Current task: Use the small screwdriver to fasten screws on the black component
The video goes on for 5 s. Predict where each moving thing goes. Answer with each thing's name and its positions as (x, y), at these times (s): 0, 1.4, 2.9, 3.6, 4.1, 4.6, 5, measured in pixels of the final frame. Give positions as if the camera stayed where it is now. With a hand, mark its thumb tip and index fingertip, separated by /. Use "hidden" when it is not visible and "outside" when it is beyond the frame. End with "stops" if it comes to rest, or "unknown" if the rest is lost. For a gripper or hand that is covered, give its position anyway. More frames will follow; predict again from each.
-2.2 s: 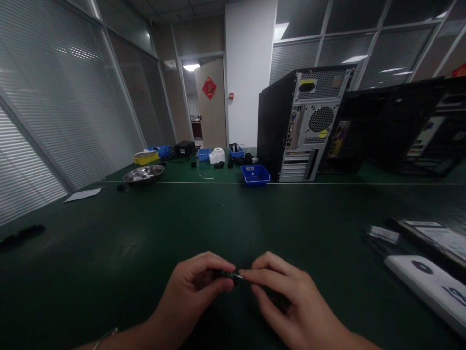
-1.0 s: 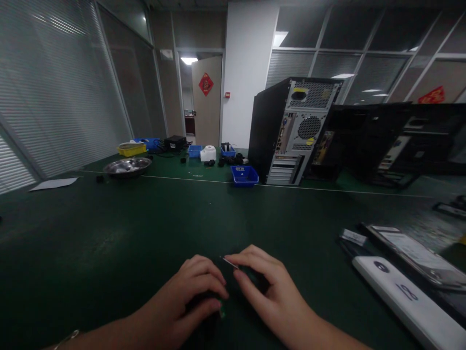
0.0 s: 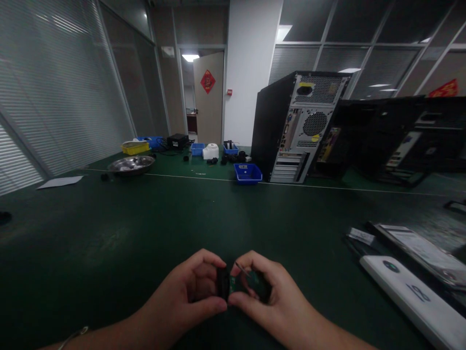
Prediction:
small green-handled screwdriver: (250, 278) (248, 285) (239, 284) (236, 289) (238, 281) stops
black plastic component housing: (223, 283) (216, 287) (216, 278) (210, 269) (218, 269) (216, 272) (212, 273)
small green circuit board: (232, 283) (220, 286) (213, 274) (208, 267) (217, 267) (213, 270) (214, 273)
left hand: (230, 308)/(229, 274) (224, 282)/(227, 279) (223, 285)/(226, 275) (222, 276)/(222, 265) (221, 276)/(230, 250) (218, 279)/(227, 268) (218, 284)/(225, 273)
right hand: (231, 296)/(232, 281) (232, 294)/(227, 282) (234, 290)/(225, 298) (232, 297)/(216, 287) (233, 288)/(217, 269) (239, 281)/(226, 283) (238, 285)/(226, 290)

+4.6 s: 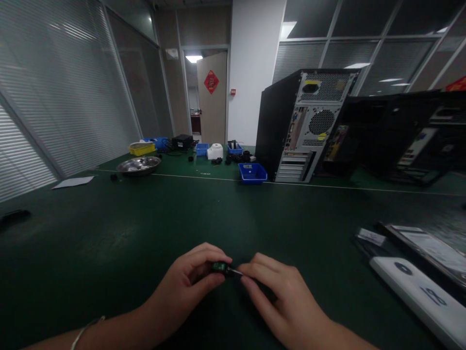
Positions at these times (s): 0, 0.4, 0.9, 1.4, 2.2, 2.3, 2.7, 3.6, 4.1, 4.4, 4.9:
small green-handled screwdriver: (245, 275) (244, 278) (243, 279) (250, 268) (248, 288) (248, 297) (255, 278) (252, 288) (252, 293) (254, 291) (250, 275)
black plastic component housing: (223, 269) (219, 271) (225, 274) (215, 289) (219, 301) (223, 305) (228, 278) (228, 286) (228, 272) (221, 269) (223, 271)
small green circuit board: (220, 267) (221, 271) (223, 272) (227, 297) (232, 302) (232, 304) (238, 278) (233, 288) (230, 273) (223, 271) (225, 269)
left hand: (225, 277)/(234, 266) (225, 281)/(232, 271) (231, 282)/(231, 269) (225, 288)/(233, 301) outside/(227, 297) (235, 347)/(228, 301) (233, 301)/(235, 271) (238, 317)/(235, 278) (233, 279)/(234, 256) (224, 273)/(231, 256) (225, 268)/(233, 262)
right hand: (246, 279)/(233, 280) (245, 282)/(233, 287) (241, 281)/(230, 289) (246, 272)/(238, 278) (240, 315)/(234, 294) (237, 320)/(234, 302) (244, 291)/(238, 284) (243, 304)/(233, 292) (241, 299)/(230, 280) (241, 297)/(231, 283) (244, 280)/(236, 282)

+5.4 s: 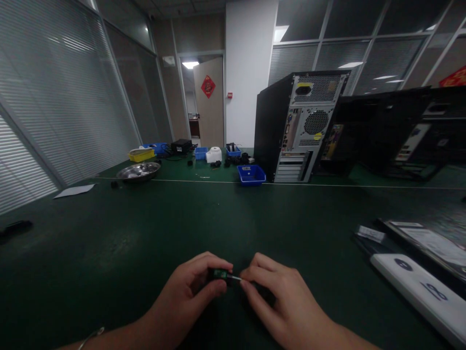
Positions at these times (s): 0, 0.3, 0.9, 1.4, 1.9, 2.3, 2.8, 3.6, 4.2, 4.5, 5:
left hand: (227, 284)/(235, 272) (226, 286)/(236, 277) (229, 290)/(236, 281) (230, 293)/(236, 284) (230, 288)/(237, 281) (230, 289)/(232, 269) (231, 285)/(224, 269) (227, 279)/(237, 267) (228, 289)/(237, 278) stops

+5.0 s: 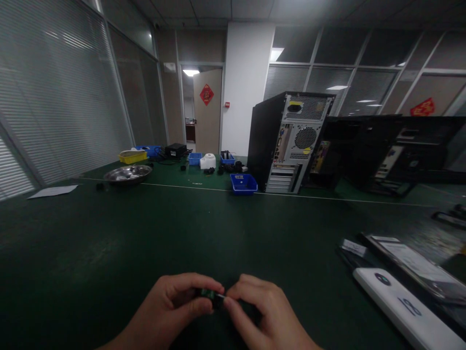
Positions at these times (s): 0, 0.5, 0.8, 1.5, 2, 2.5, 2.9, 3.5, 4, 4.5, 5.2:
small green-handled screwdriver: (231, 300) (236, 287) (242, 286) (240, 311) (246, 316) (244, 321) (235, 334) (240, 309) (239, 291) (232, 297) (230, 299)
black plastic component housing: (210, 296) (206, 304) (206, 308) (211, 309) (215, 309) (214, 310) (214, 309) (201, 277) (207, 279) (210, 290) (209, 296)
small green circuit board: (208, 294) (216, 315) (222, 330) (222, 314) (223, 306) (221, 310) (220, 311) (204, 278) (209, 281) (209, 289) (209, 296)
left hand: (215, 303)/(222, 292) (221, 345)/outside (218, 316)/(231, 318) (214, 335)/(223, 304) (224, 348)/(225, 296) outside/(222, 298) (225, 338)/(225, 296) (207, 275)/(214, 266) (210, 284)/(224, 269) (217, 297)/(222, 285) (216, 310)/(222, 296)
right hand: (227, 302)/(221, 316) (232, 288)/(227, 306) (231, 290)/(225, 294) (227, 328)/(221, 312) (223, 321)/(221, 303) (224, 325)/(219, 307) (231, 329)/(219, 312) (224, 321)/(218, 286) (230, 294)/(221, 294) (231, 298)/(229, 316) (229, 303)/(230, 324)

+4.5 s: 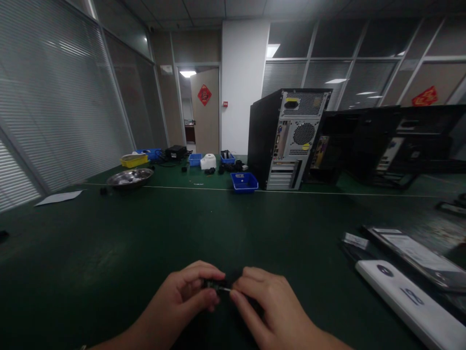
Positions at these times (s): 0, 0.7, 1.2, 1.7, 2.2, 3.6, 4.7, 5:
black plastic component housing: (213, 287) (213, 293) (208, 280) (207, 279) (214, 286) (215, 292) stops
small green circuit board: (213, 286) (213, 292) (207, 278) (204, 281) (210, 291) stops
left hand: (220, 293)/(226, 282) (220, 306)/(226, 292) (219, 294)/(219, 281) (219, 291)/(219, 262) (219, 301)/(230, 271) (217, 299)/(228, 291) stops

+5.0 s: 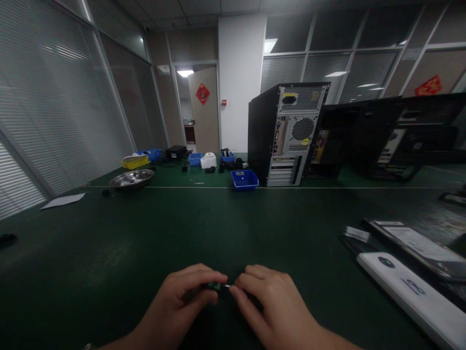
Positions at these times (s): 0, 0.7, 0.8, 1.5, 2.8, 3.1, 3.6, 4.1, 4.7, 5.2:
small green-handled screwdriver: (234, 288) (234, 290) (234, 290) (243, 278) (243, 308) (247, 305) (245, 310) (246, 311) (241, 312) (247, 311)
black plastic component housing: (216, 287) (218, 288) (218, 288) (214, 295) (215, 318) (218, 313) (218, 315) (221, 301) (220, 299) (221, 297)
small green circuit board: (215, 286) (216, 287) (216, 287) hidden (231, 314) (229, 308) (226, 310) (228, 303) (226, 300) (227, 295)
left hand: (218, 294)/(230, 284) (221, 295)/(228, 287) (221, 295)/(228, 287) (225, 323)/(240, 338) (233, 347)/(224, 316) (230, 347)/(223, 311) (231, 349)/(229, 308) (225, 332)/(226, 295) (232, 333)/(225, 292) (234, 330)/(224, 288)
right hand: (235, 289)/(235, 305) (233, 290)/(233, 310) (233, 289)/(232, 310) (237, 276)/(237, 298) (241, 329)/(232, 310) (237, 326)/(231, 308) (230, 329)/(228, 310) (230, 315)/(224, 299) (228, 314)/(222, 293) (236, 312)/(221, 289)

